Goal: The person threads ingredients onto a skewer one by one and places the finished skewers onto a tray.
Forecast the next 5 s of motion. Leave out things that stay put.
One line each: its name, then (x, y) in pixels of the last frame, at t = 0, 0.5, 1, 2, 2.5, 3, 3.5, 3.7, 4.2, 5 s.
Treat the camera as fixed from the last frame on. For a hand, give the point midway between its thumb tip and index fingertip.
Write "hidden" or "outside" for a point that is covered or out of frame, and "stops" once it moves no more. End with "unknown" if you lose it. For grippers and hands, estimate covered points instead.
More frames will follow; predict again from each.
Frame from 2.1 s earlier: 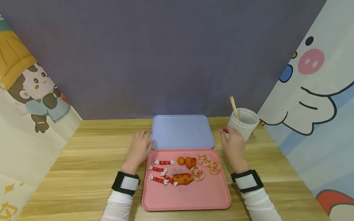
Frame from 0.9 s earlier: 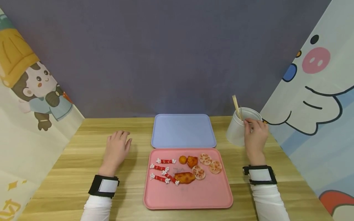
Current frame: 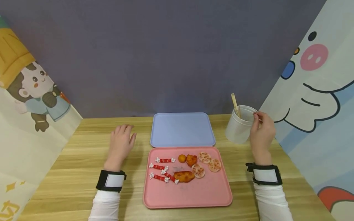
wooden skewer: (250, 115) (262, 116) (274, 118) (211, 130) (207, 132) (197, 131) (191, 128) (189, 128) (189, 128) (193, 132)
left hand: (135, 131) (146, 127) (157, 125) (193, 129) (199, 140) (196, 137) (194, 134) (193, 133) (196, 132) (201, 136)
right hand: (260, 114) (277, 110) (294, 114) (227, 124) (216, 129) (212, 126) (214, 133) (214, 137) (209, 147) (210, 149)

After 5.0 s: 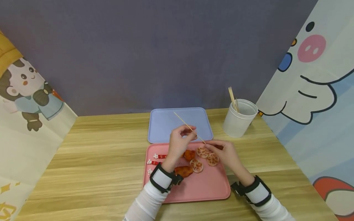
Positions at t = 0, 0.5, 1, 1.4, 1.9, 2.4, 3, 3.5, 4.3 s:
wooden skewer: (190, 128) (197, 128) (205, 129) (210, 129) (213, 130) (213, 131) (215, 130) (212, 129) (205, 124)
lotus root slice: (196, 166) (196, 166) (196, 166) (197, 167) (198, 167) (199, 168) (200, 168) (200, 169) (183, 143)
left hand: (198, 132) (202, 147) (200, 156) (199, 166) (199, 168) (199, 168) (200, 167) (202, 168) (185, 143)
right hand: (208, 145) (215, 143) (222, 144) (228, 144) (231, 144) (232, 145) (233, 144) (230, 142) (223, 135)

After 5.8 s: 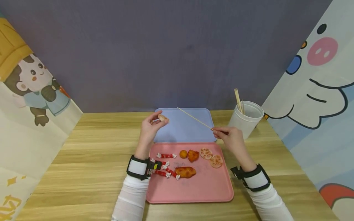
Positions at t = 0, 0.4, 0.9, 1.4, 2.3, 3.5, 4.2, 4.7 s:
wooden skewer: (196, 119) (196, 120) (193, 123) (190, 126) (190, 127) (191, 128) stops
lotus root slice: (163, 118) (162, 115) (160, 112) (160, 110) (162, 111) (166, 114) (169, 121) (168, 120)
left hand: (165, 116) (164, 114) (160, 110) (159, 109) (162, 109) (164, 113) (168, 120) (167, 119)
right hand: (216, 131) (218, 132) (217, 137) (216, 141) stops

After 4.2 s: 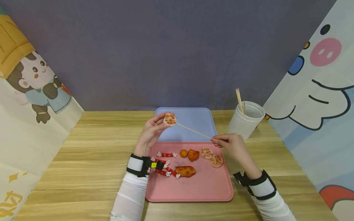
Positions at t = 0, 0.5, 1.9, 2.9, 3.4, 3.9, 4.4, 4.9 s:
wooden skewer: (191, 130) (192, 130) (191, 131) (188, 131) (189, 130) (189, 131) (190, 131) (199, 132)
lotus root slice: (170, 120) (169, 119) (176, 123) (190, 132) (197, 137) (200, 138) (201, 139) (210, 140)
left hand: (169, 119) (168, 119) (175, 122) (190, 133) (198, 137) (200, 139) (202, 139) (206, 143)
right hand: (216, 141) (216, 141) (213, 141) (209, 145) (209, 146) (209, 146) (211, 146) (219, 146)

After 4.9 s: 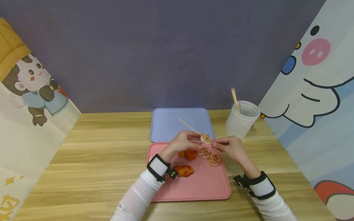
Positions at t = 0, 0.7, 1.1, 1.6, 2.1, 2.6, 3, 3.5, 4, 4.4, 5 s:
wooden skewer: (196, 131) (214, 133) (216, 134) (217, 135) (216, 135) (207, 131) (200, 127) (193, 124) (188, 124) (184, 125) (184, 125)
lotus root slice: (206, 139) (224, 141) (226, 142) (227, 142) (225, 142) (217, 137) (211, 135) (204, 132) (200, 131) stops
lotus root slice: (213, 160) (213, 160) (215, 160) (215, 160) (215, 160) (195, 145) (185, 135) (169, 123) (156, 114) (154, 110) (157, 111)
left hand: (203, 142) (217, 157) (218, 163) (218, 163) (218, 162) (198, 146) (188, 135) (170, 123) (157, 112) stops
right hand: (216, 144) (233, 147) (236, 148) (237, 148) (234, 148) (226, 143) (220, 139) (213, 136) (209, 136) (206, 136) (208, 138)

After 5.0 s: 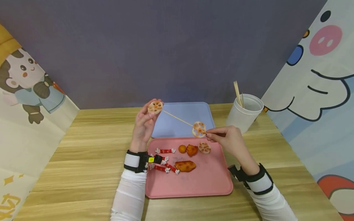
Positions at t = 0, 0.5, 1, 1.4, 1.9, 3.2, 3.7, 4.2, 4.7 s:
lotus root slice: (155, 107) (157, 108) (160, 109) (161, 110) (163, 111) (168, 113) (167, 113) (167, 113) (164, 114)
left hand: (156, 107) (158, 108) (160, 109) (161, 109) (163, 110) (168, 112) (166, 112) stops

